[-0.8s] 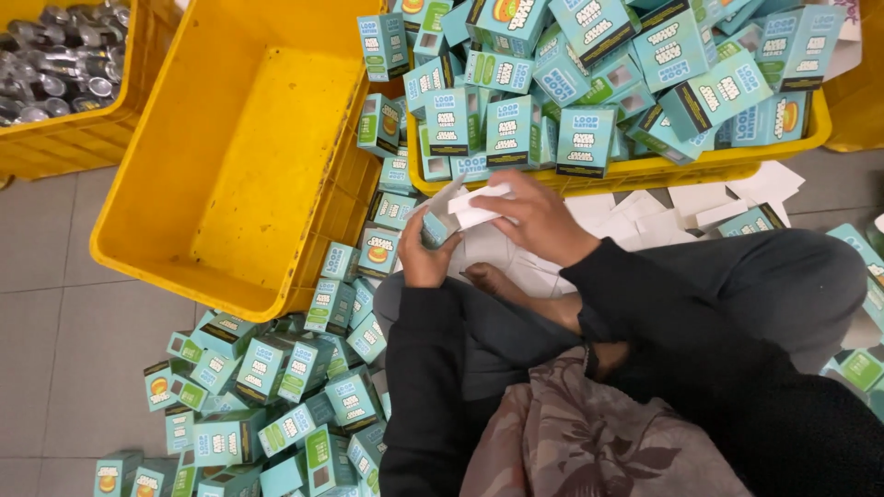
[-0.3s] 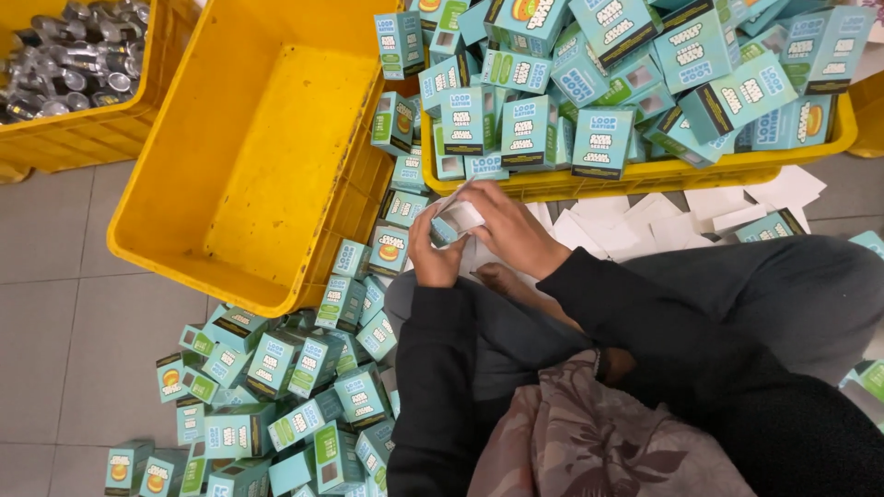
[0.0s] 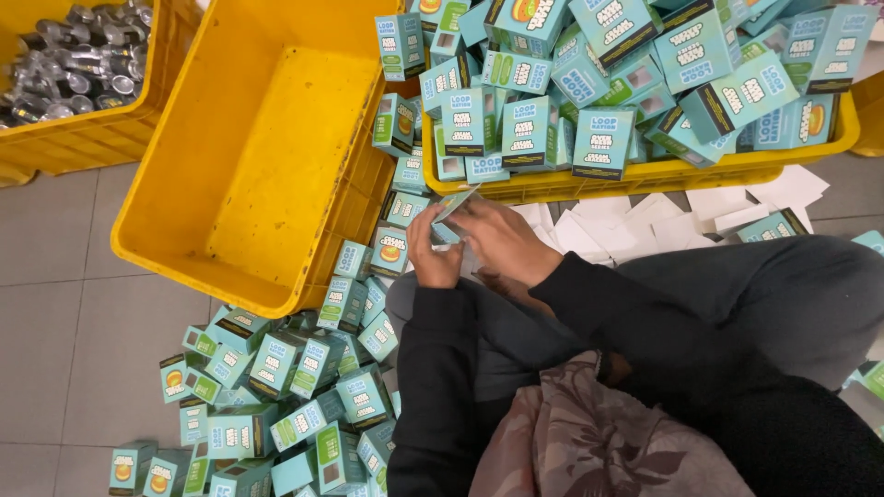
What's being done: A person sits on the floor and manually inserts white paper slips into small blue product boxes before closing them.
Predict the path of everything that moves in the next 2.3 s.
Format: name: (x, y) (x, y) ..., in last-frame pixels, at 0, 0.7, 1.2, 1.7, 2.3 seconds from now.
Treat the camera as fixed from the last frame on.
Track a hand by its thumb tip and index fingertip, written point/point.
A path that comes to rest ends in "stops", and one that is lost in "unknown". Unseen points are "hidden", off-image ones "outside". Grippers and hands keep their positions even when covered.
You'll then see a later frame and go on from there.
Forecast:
left hand: (468, 240)/(442, 208) (462, 228)/(436, 210) (462, 229)/(432, 209) (457, 224)/(436, 209) (471, 239)/(434, 207)

